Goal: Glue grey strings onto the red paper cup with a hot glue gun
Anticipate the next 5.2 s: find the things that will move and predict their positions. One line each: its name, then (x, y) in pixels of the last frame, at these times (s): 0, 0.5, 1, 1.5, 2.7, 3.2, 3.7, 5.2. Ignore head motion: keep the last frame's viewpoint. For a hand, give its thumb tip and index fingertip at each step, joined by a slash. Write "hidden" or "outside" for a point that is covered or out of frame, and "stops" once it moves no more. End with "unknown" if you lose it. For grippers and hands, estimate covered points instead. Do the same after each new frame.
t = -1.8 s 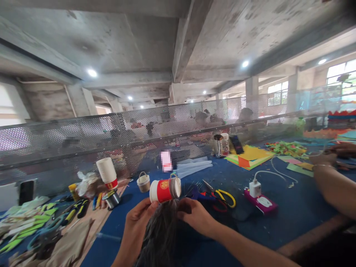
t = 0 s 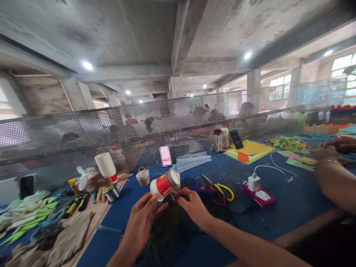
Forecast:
red and white paper cup: (165, 185) (165, 184) (165, 184) (163, 181) (171, 196) (179, 201) (184, 190) (185, 183)
left hand: (158, 195)/(160, 190) (158, 194)/(159, 189) (159, 196)/(160, 199) (157, 194)/(157, 193) (165, 198)/(167, 202) (163, 198)/(165, 191) (176, 213)/(176, 205) (163, 206)/(169, 189)
right hand: (178, 199)/(172, 198) (174, 207)/(172, 202) (174, 207)/(172, 202) (177, 199)/(177, 201) (162, 188)/(158, 192) (175, 187)/(174, 190) (190, 173)/(189, 177) (194, 168)/(193, 172)

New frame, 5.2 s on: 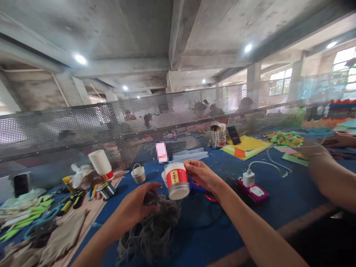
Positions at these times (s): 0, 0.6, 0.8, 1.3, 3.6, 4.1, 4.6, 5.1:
red and white paper cup: (177, 181) (177, 181) (177, 180) (178, 179) (178, 178) (178, 178) (178, 178) (176, 195)
bundle of grey string: (151, 228) (153, 225) (153, 225) (155, 225) (158, 228) (158, 230) (152, 216) (152, 220)
left hand: (156, 204)/(162, 186) (166, 222)/(170, 215) (160, 214)/(167, 210) (164, 254)/(174, 212) (156, 263)/(165, 252) (162, 222)/(176, 217) (155, 187)/(155, 183) (153, 193)/(156, 190)
right hand: (186, 165)/(186, 169) (186, 165)/(184, 169) (186, 165)/(185, 169) (187, 164)/(186, 169) (188, 164)/(187, 167) (188, 164)/(186, 167) (188, 164)/(188, 168) (181, 176)/(180, 179)

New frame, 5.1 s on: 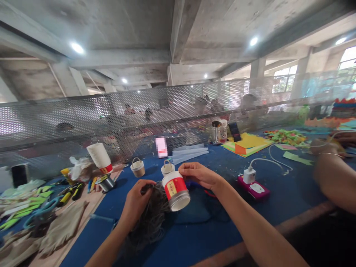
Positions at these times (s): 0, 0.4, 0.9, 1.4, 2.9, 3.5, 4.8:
red and white paper cup: (176, 191) (175, 216) (181, 217) (183, 215) (179, 221) stops
left hand: (152, 187)/(155, 184) (151, 188)/(155, 183) (154, 192)/(160, 194) (159, 197)/(163, 195) (157, 186)/(156, 179) (156, 185)/(154, 176) (159, 187)/(156, 181)
right hand: (181, 172)/(180, 175) (176, 193)/(175, 194) (180, 198)/(180, 199) (182, 197)/(182, 197) (165, 175)/(166, 177) (165, 182)/(159, 183) (167, 179)/(166, 185)

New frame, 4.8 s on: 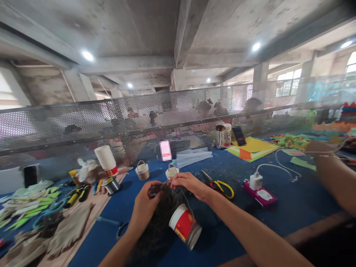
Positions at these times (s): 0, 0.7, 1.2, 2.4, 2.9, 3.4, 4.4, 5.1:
red and white paper cup: (185, 226) (185, 226) (185, 226) (165, 200) (165, 178) (167, 180) (162, 186) (161, 187)
bundle of grey string: (157, 219) (155, 219) (153, 218) (155, 231) (161, 215) stops
blue hot glue gun: hidden hidden hidden hidden (204, 186) (204, 186) (199, 186) (201, 170)
left hand: (165, 190)/(161, 184) (160, 191)/(157, 182) (146, 187)/(147, 182) (162, 201)/(164, 201) (158, 190)/(157, 188) (162, 188)/(162, 182) (163, 191)/(162, 183) (163, 191)/(162, 185)
right hand: (173, 183)/(172, 189) (180, 174)/(182, 181) (178, 175)/(176, 182) (191, 195)/(187, 206) (188, 167)/(186, 170) (172, 198)/(175, 170) (209, 185)/(209, 187) (201, 173)/(203, 169)

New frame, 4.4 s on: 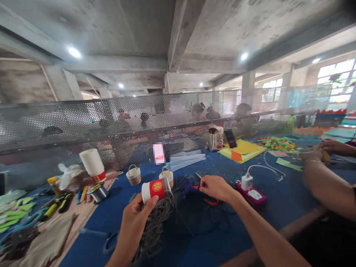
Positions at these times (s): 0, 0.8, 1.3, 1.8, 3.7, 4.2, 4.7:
blue hot glue gun: (194, 189) (196, 173) (186, 176) (184, 188) (183, 190) (184, 190) hidden
right hand: (203, 188)/(203, 190) (196, 176)/(197, 171) (185, 187)/(183, 188) (179, 203)/(182, 201) (179, 202)/(181, 199) (179, 202)/(181, 198) unknown

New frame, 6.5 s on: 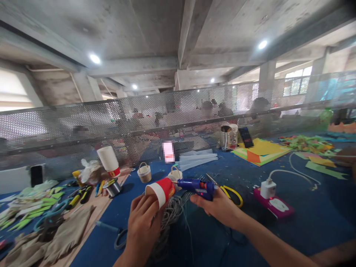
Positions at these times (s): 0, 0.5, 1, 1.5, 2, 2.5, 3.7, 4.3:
blue hot glue gun: (199, 188) (198, 188) (198, 189) (197, 191) (195, 193) (194, 194) (197, 190) (198, 188)
left hand: (165, 202)/(167, 203) (162, 201)/(164, 206) (161, 201)/(164, 202) (160, 200)/(162, 201) (161, 199)/(161, 193) (159, 198)/(158, 191) (161, 201)/(162, 198) (162, 202)/(163, 201)
right hand: (191, 196)/(194, 202) (191, 197)/(195, 202) (191, 198)/(193, 201) (190, 199)/(192, 202) (189, 202)/(191, 203) (188, 204)/(190, 205) (190, 198)/(191, 199) (191, 196)/(194, 197)

